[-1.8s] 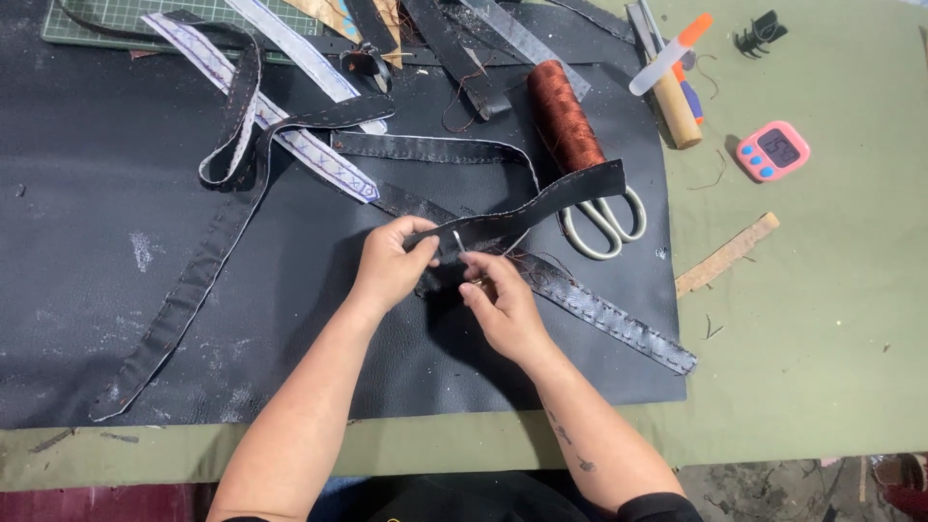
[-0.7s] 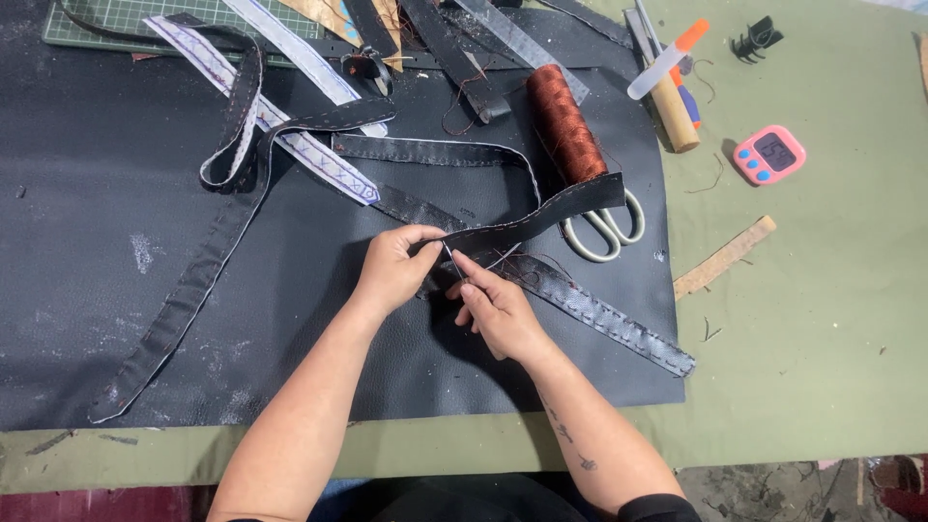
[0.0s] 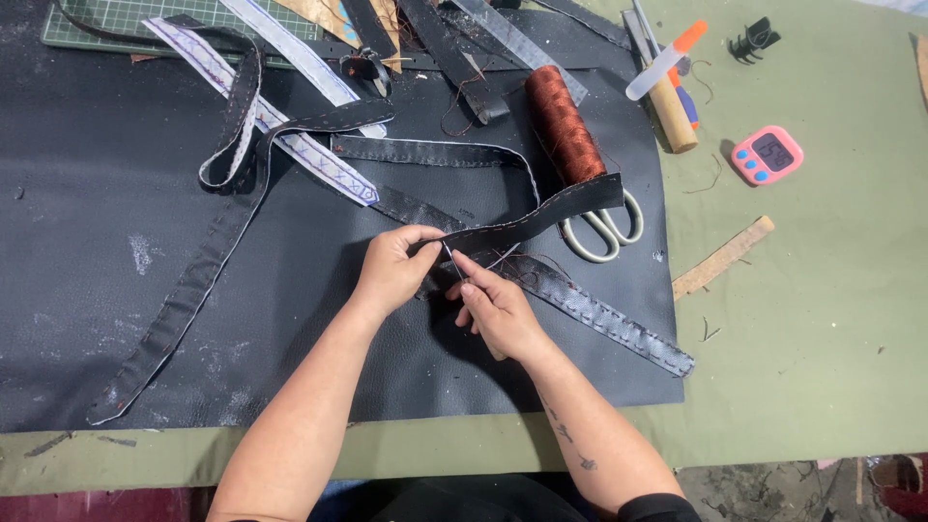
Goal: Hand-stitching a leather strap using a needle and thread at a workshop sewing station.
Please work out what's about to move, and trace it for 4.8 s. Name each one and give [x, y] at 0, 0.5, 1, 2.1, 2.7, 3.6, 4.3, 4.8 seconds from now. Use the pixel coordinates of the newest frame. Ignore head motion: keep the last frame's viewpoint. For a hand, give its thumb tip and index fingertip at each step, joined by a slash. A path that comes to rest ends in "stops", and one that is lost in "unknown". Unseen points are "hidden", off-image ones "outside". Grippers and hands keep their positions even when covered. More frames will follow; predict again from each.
black stitched leather strap: [471, 241] [472, 243] [477, 246] [486, 247] [486, 240] [486, 232] [490, 233] [502, 223]
wooden-handled stitching awl: [470, 289] [469, 290] [471, 295] [480, 324] [482, 303] [478, 289] [484, 287] [497, 279]
length of brown thread: [545, 262] [545, 262] [545, 262] [545, 262] [545, 262] [545, 262] [545, 262] [446, 246]
left hand: [437, 247]/[446, 234] [437, 243]/[448, 237] [444, 246]/[450, 246] [455, 253]/[457, 262] [455, 243]/[456, 237] [438, 231]/[436, 214] [479, 287]/[477, 252] [433, 261]/[435, 265]
right hand: [467, 289]/[455, 253] [467, 289]/[454, 255] [465, 292]/[451, 258] [467, 290]/[457, 258] [465, 284]/[459, 250] [468, 288]/[460, 247] [478, 280]/[470, 239] [493, 263]/[488, 226]

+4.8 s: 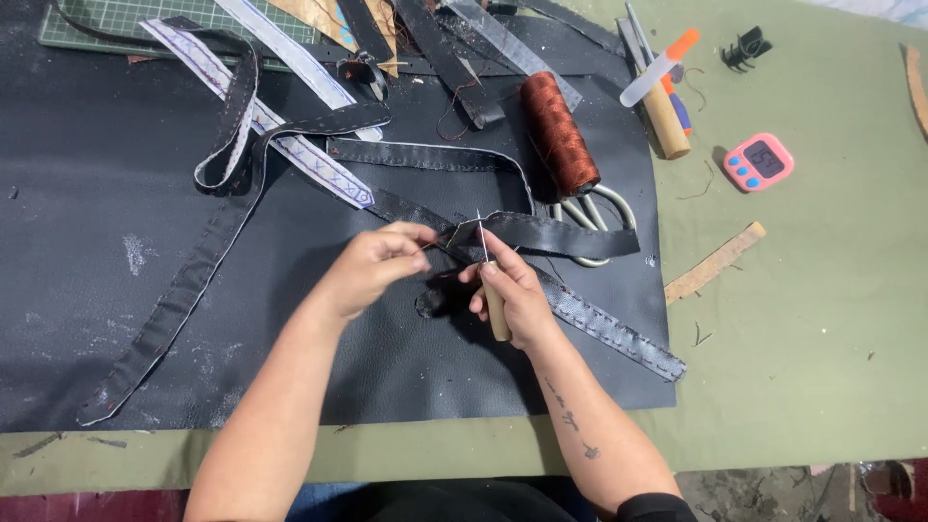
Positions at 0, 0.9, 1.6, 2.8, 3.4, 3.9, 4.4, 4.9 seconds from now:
black stitched leather strap: [496, 228] [498, 226] [484, 247] [470, 253] [467, 254] [468, 252] stops
wooden-handled stitching awl: [490, 283] [489, 278] [467, 289] stops
length of brown thread: [439, 249] [206, 228] [204, 253] stops
left hand: [426, 265]/[428, 269] [49, 286]/[38, 286] [459, 267]/[447, 241] [429, 262]/[442, 240] [412, 240]/[421, 243] [406, 237]/[415, 243] [410, 249]/[414, 251] [445, 261]/[438, 246]
right hand: [486, 267]/[482, 231] [481, 269]/[477, 234] [457, 295]/[451, 258] [461, 293]/[444, 266] [456, 298]/[440, 275] [454, 298]/[440, 272] [457, 292]/[447, 266] [452, 296]/[448, 266]

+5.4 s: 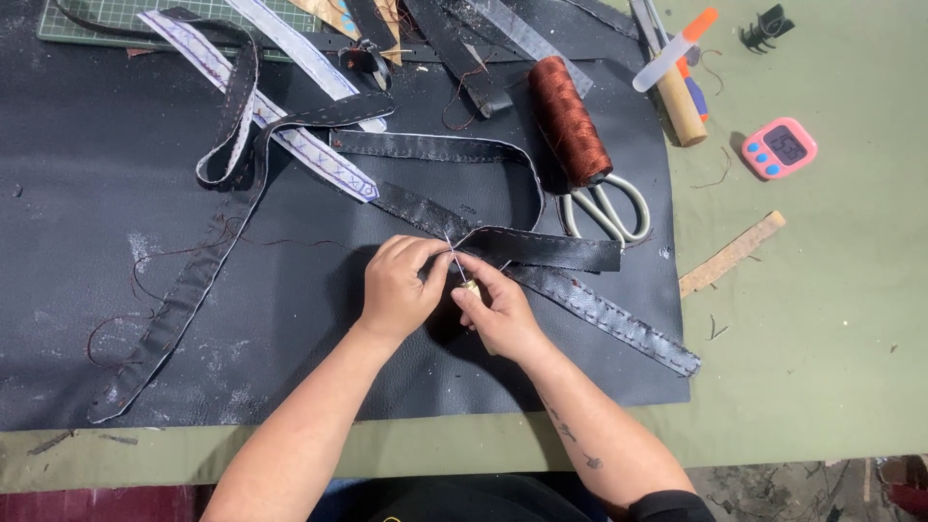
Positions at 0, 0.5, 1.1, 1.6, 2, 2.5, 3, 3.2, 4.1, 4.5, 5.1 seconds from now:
black stitched leather strap: [481, 241] [474, 244] [469, 239] [470, 239] [467, 241] [468, 237] [473, 240] [471, 243] [466, 251] [475, 233] [471, 229]
left hand: [447, 252]/[448, 249] [430, 243]/[436, 244] [427, 240]/[432, 242] [427, 239]/[430, 244] [425, 237]/[428, 240] [428, 239]/[430, 243] [438, 246]/[439, 245] [437, 245]/[440, 250] [433, 243]/[440, 252] [443, 249]/[453, 245] [440, 247]/[447, 238]
right hand: [459, 292]/[458, 258] [456, 293]/[450, 250] [454, 302]/[447, 256] [459, 305]/[450, 258] [458, 303]/[446, 261] [455, 307]/[445, 263] [451, 300]/[446, 262] [452, 300]/[445, 264] [454, 297]/[444, 284] [464, 288]/[454, 274] [460, 285]/[453, 262]

